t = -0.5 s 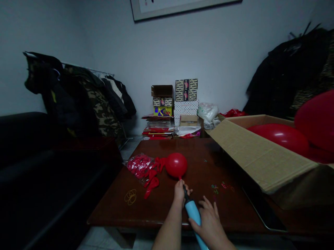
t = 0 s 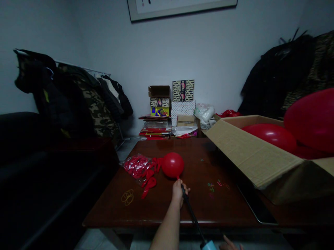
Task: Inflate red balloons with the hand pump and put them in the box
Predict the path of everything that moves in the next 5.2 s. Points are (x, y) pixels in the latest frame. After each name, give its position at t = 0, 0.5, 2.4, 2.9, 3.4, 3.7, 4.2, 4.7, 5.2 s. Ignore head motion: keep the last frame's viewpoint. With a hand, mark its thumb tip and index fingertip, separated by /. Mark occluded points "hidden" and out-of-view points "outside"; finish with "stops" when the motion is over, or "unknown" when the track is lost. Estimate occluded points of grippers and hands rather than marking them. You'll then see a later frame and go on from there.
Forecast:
light blue hand pump: (208, 245) (197, 227) (191, 212) (209, 244) (200, 230) (190, 210) (207, 245) (202, 232) (191, 213)

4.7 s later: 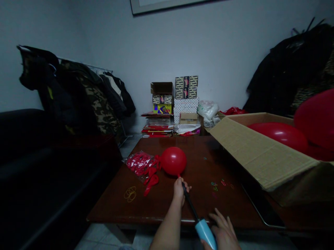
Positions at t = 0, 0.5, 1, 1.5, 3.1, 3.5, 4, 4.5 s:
light blue hand pump: (205, 232) (194, 212) (213, 249) (201, 226) (204, 228) (193, 210) (211, 244) (201, 227)
right hand: (205, 240)/(208, 235) (192, 215)/(195, 205) unknown

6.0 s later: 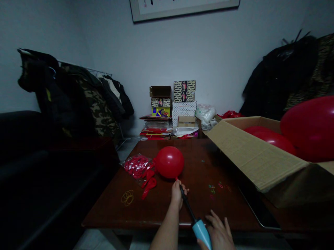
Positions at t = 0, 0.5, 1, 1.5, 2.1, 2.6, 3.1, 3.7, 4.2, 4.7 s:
light blue hand pump: (201, 233) (191, 214) (209, 248) (204, 235) (192, 215) (212, 248) (201, 233) (194, 218) (209, 245) (197, 224)
right hand: (200, 243)/(203, 231) (189, 217)/(193, 208) unknown

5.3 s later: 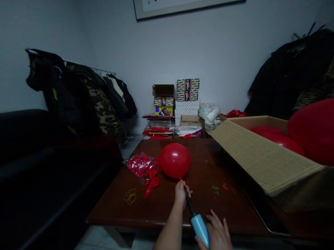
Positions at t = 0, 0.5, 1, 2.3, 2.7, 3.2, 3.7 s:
light blue hand pump: (200, 228) (212, 248) (196, 217) (205, 235) (194, 215) outside (210, 244)

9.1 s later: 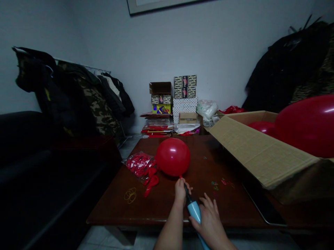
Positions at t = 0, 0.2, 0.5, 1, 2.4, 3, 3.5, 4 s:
light blue hand pump: (195, 215) (209, 239) (215, 248) (199, 221) (206, 234) (194, 210) (214, 245) (205, 235)
right hand: (195, 218)/(198, 206) (211, 246)/(213, 242) unknown

